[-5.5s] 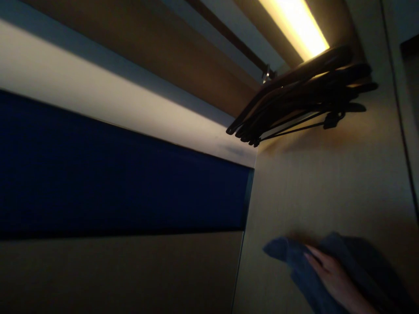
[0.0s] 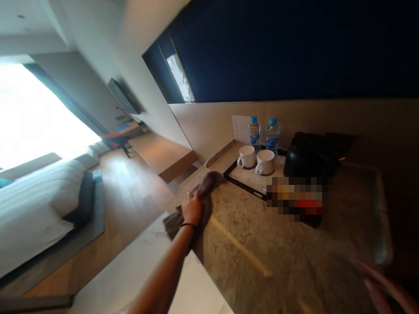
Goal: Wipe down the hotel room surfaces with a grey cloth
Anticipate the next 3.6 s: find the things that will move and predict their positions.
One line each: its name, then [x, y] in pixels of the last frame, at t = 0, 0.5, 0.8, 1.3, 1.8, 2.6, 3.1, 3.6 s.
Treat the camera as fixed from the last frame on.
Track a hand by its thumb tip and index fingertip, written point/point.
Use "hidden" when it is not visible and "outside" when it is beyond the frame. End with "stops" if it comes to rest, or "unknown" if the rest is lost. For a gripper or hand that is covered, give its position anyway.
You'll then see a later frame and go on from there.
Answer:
grey cloth: [196, 202] [267, 200] [197, 180] [220, 172] [222, 164] [216, 162] [216, 162] hidden
black electric kettle: [308, 157] [308, 157] [308, 157] [308, 157] [308, 157] [308, 157] [308, 157] [298, 158]
left hand: [206, 199]/[206, 193] [273, 212]/[280, 208] [202, 175]/[207, 171] [228, 158]/[232, 156] [231, 153]/[233, 155] [251, 129]/[251, 112] [242, 127]/[241, 112] unknown
right hand: [358, 273]/[352, 250] [314, 212]/[310, 204] [296, 204]/[299, 193] [251, 173]/[253, 164] [253, 159]/[253, 151] [260, 128]/[261, 120] [257, 124]/[260, 111] [305, 150]/[310, 157]

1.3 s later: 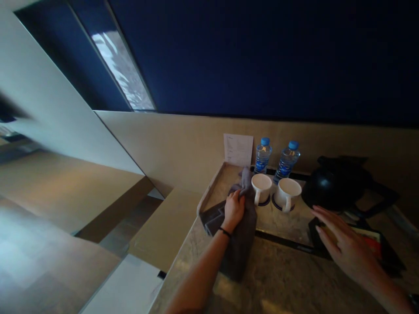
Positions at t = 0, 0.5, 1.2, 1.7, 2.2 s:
grey cloth: [236, 222] [232, 206] [229, 208] [229, 208] hidden
left hand: [242, 197]/[242, 190] [239, 187]/[243, 189] [268, 154]/[267, 133] [262, 153]/[258, 132] unknown
right hand: [321, 229]/[313, 212] [301, 200]/[295, 188] [282, 152]/[281, 143] [291, 151]/[293, 133] [377, 184]/[367, 188]

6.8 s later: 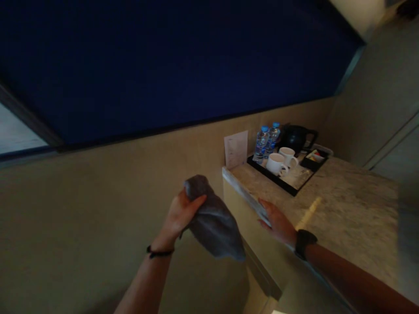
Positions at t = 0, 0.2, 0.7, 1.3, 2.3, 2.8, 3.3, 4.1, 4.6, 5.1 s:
grey cloth: [211, 218] [267, 199] [335, 225] [350, 193] [343, 156] [345, 220] [363, 236] stops
black tea sachet box: [315, 159] [315, 159] [315, 159] [312, 157] [339, 136] [320, 150] [309, 157] [314, 156] stops
clear plastic wrapper: hidden hidden hidden hidden hidden hidden hidden [323, 150] [314, 154] hidden
left hand: [202, 197]/[200, 192] [265, 182]/[256, 180] [369, 237]/[366, 225] [377, 197]/[370, 191] [339, 147]/[334, 147] [354, 192]/[345, 192] [316, 169]/[307, 170] [332, 141]/[325, 146] [322, 151]/[317, 157] unknown
right hand: [264, 214]/[260, 201] [282, 230]/[270, 215] [396, 183]/[375, 180] [329, 155]/[318, 143] [354, 132]/[345, 123] [339, 147]/[321, 140] [320, 156]/[307, 148] [331, 153]/[318, 161] [323, 151]/[310, 159] [313, 154]/[302, 157]

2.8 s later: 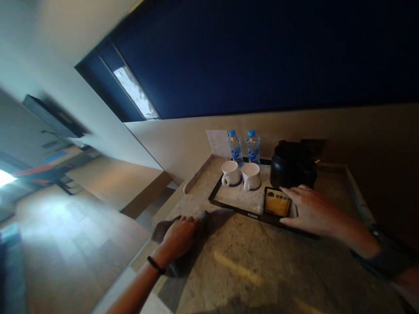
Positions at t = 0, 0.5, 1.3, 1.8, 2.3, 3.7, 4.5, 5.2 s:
grey cloth: [180, 240] [154, 237] [154, 237] [154, 237] [154, 237] [167, 207] [155, 222] outside
black tea sachet box: [288, 207] [286, 207] [296, 212] stops
left hand: [194, 239]/[199, 234] [241, 210]/[238, 204] [224, 184]/[230, 187] [209, 184]/[212, 187] unknown
right hand: [283, 220]/[282, 190] [277, 212]/[278, 190] [226, 199]/[229, 198] [231, 192]/[235, 193] [235, 190]/[235, 185] [233, 208]/[234, 203] [216, 231]/[214, 218] [211, 282]/[211, 258]

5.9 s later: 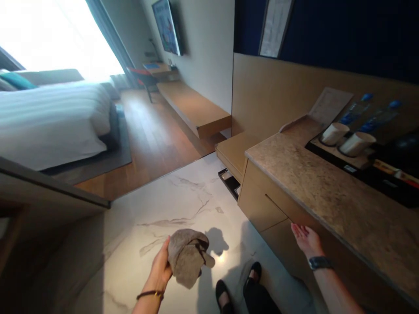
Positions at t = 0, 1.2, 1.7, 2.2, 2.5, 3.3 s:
grey cloth: [190, 256] [243, 166] [230, 176] [218, 186] [211, 192] [215, 195]
wooden drawer: [295, 218] [269, 263] [259, 264] [306, 240] [310, 220] [310, 220]
wooden cabinet door: [261, 208] [261, 208] [261, 208] [261, 208] [261, 208] [246, 199]
left hand: [174, 239]/[180, 237] [237, 165]/[239, 161] unknown
right hand: [305, 226]/[301, 224] [260, 268]/[258, 270] unknown

